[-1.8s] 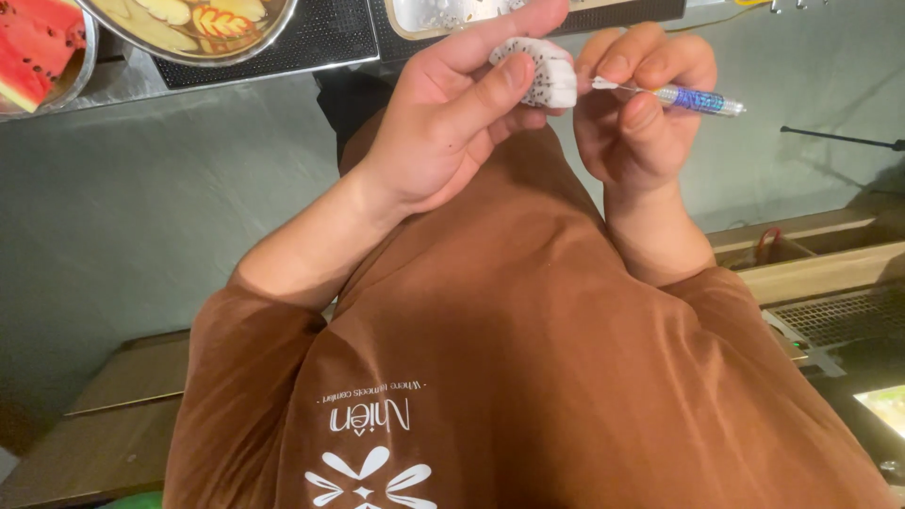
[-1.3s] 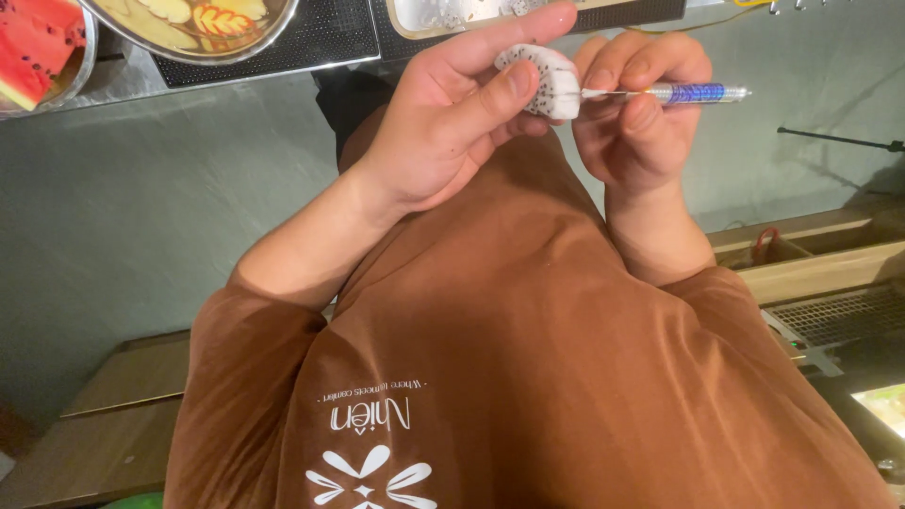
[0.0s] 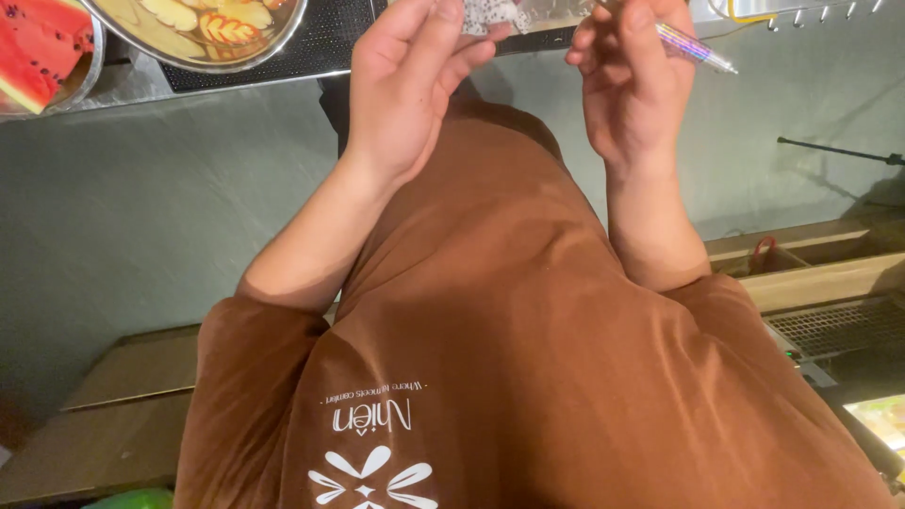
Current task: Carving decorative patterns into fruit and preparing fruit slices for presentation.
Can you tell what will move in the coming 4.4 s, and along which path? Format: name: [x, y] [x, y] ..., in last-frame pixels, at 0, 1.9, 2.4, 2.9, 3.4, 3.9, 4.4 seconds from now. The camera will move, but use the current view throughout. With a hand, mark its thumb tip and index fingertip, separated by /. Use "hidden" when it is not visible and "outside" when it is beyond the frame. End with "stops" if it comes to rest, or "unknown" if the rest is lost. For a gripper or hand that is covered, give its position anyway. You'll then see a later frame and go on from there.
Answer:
slim carving knife with iridescent handle: [679, 41] [528, 60] [526, 36] [524, 24] [501, 33] [528, 84] hidden
right hand: [644, 17]/[635, 9] [501, 22]/[507, 26] outside outside [503, 8]/[493, 14] [526, 60]/[519, 65] outside

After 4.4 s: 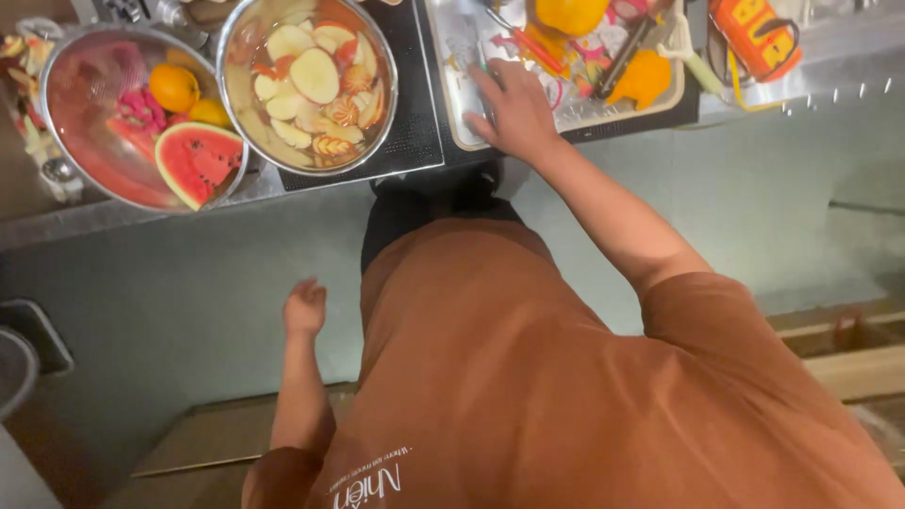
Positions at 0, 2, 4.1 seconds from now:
right hand: [474, 111]/[473, 70] [307, 207]/[308, 204] unknown

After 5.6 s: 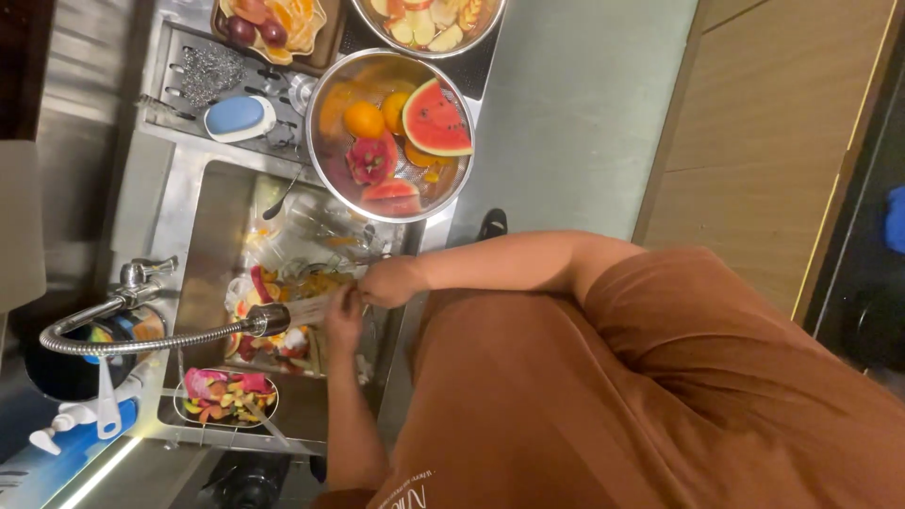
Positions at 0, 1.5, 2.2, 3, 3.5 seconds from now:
steel colander of fruit: [390, 136] [390, 136] [370, 134] [243, 98] [243, 98]
chrome faucet handle: [150, 267] [130, 277] [151, 281] [151, 281] hidden
left hand: [348, 295]/[344, 284] [123, 303]/[116, 289] [374, 281]/[371, 277] [327, 170]/[279, 145] [291, 95]/[254, 101]
right hand: [365, 301]/[376, 297] [438, 157]/[436, 160] [426, 148]/[410, 153] [402, 125]/[401, 122] [444, 28]/[440, 30]

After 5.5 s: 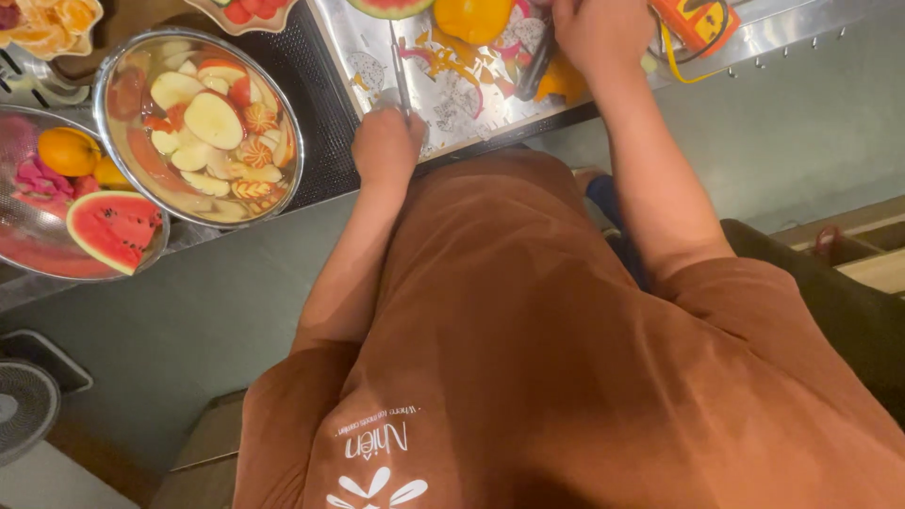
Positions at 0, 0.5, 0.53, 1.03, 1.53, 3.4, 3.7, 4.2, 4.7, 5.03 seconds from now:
slim carving knife with iridescent handle: [400, 73] [418, 83] [420, 83] [429, 77] [385, 89] hidden hidden hidden hidden hidden
large kitchen knife with dark handle: [542, 55] [553, 61] [553, 62] [567, 69] [486, 111] [434, 63] [455, 88] [441, 120] [489, 61] [442, 79]
watermelon wedge: [115, 229] [115, 229] [115, 229] [115, 229] [115, 229] hidden [97, 203] [99, 180] [67, 206] [328, 133]
left hand: [413, 114]/[398, 121] [434, 116]/[424, 123] [436, 115]/[425, 122] [445, 115]/[429, 120] [398, 130]/[394, 133] unknown

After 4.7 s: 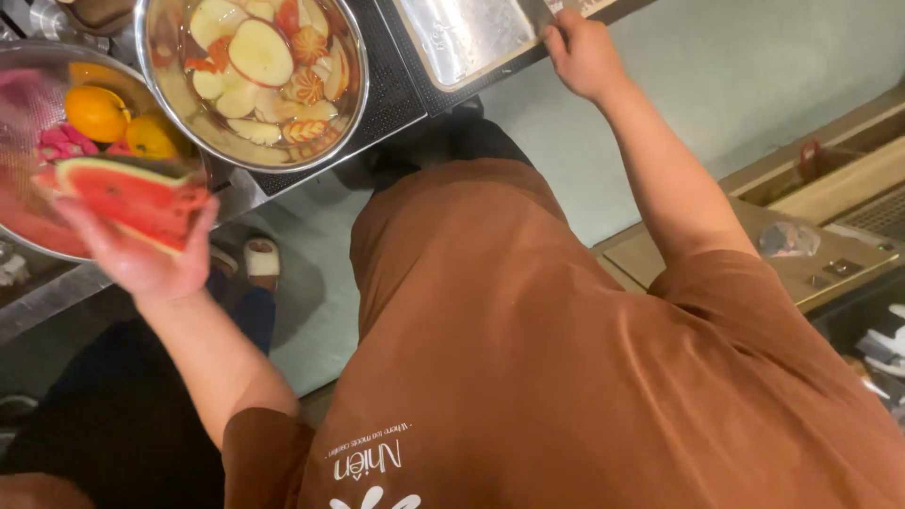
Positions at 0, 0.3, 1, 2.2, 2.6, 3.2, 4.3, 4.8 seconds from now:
large kitchen knife with dark handle: [537, 14] [496, 35] [454, 50] [493, 59] [496, 66] [508, 70] [493, 76] [504, 78]
watermelon wedge: [137, 202] [419, 85] [447, 50] hidden [437, 55] hidden hidden [471, 81]
left hand: [66, 213]/[121, 167] [360, 67]/[385, 55] [454, 66]/[424, 35] unknown
right hand: [545, 34]/[554, 37] [513, 68]/[522, 70] [509, 94]/[494, 59] [505, 81]/[512, 66] [512, 91]/[521, 82] [523, 93]/[536, 84] [517, 94]/[517, 78] [525, 98]/[526, 75]

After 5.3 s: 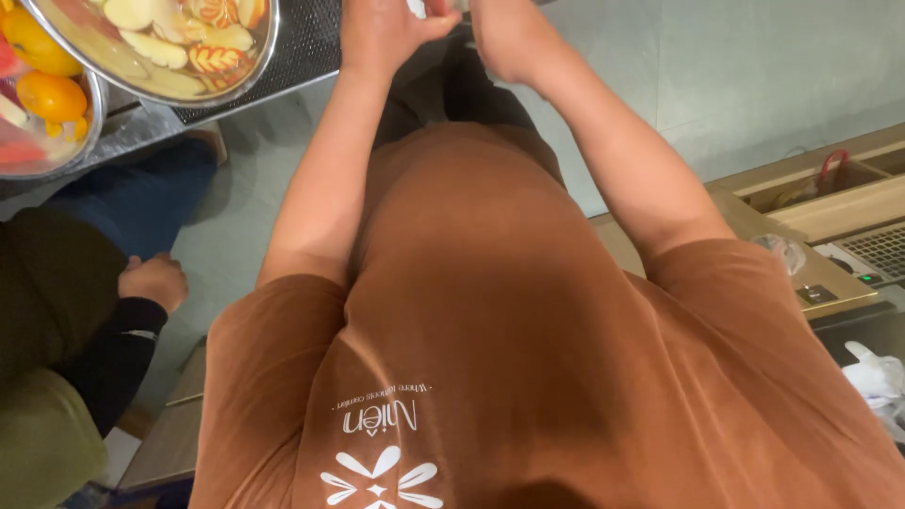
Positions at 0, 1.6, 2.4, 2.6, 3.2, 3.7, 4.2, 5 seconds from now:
large kitchen knife with dark handle: hidden [471, 11] [468, 0] outside outside outside outside outside
watermelon wedge: hidden hidden outside outside outside outside [364, 4] outside
right hand: [485, 32]/[489, 32] [492, 52]/[508, 52] [495, 36]/[501, 13] [489, 25]/[495, 10] [487, 20]/[504, 20] [447, 19]/[463, 16] [461, 40]/[463, 28] [438, 30]/[442, 11]

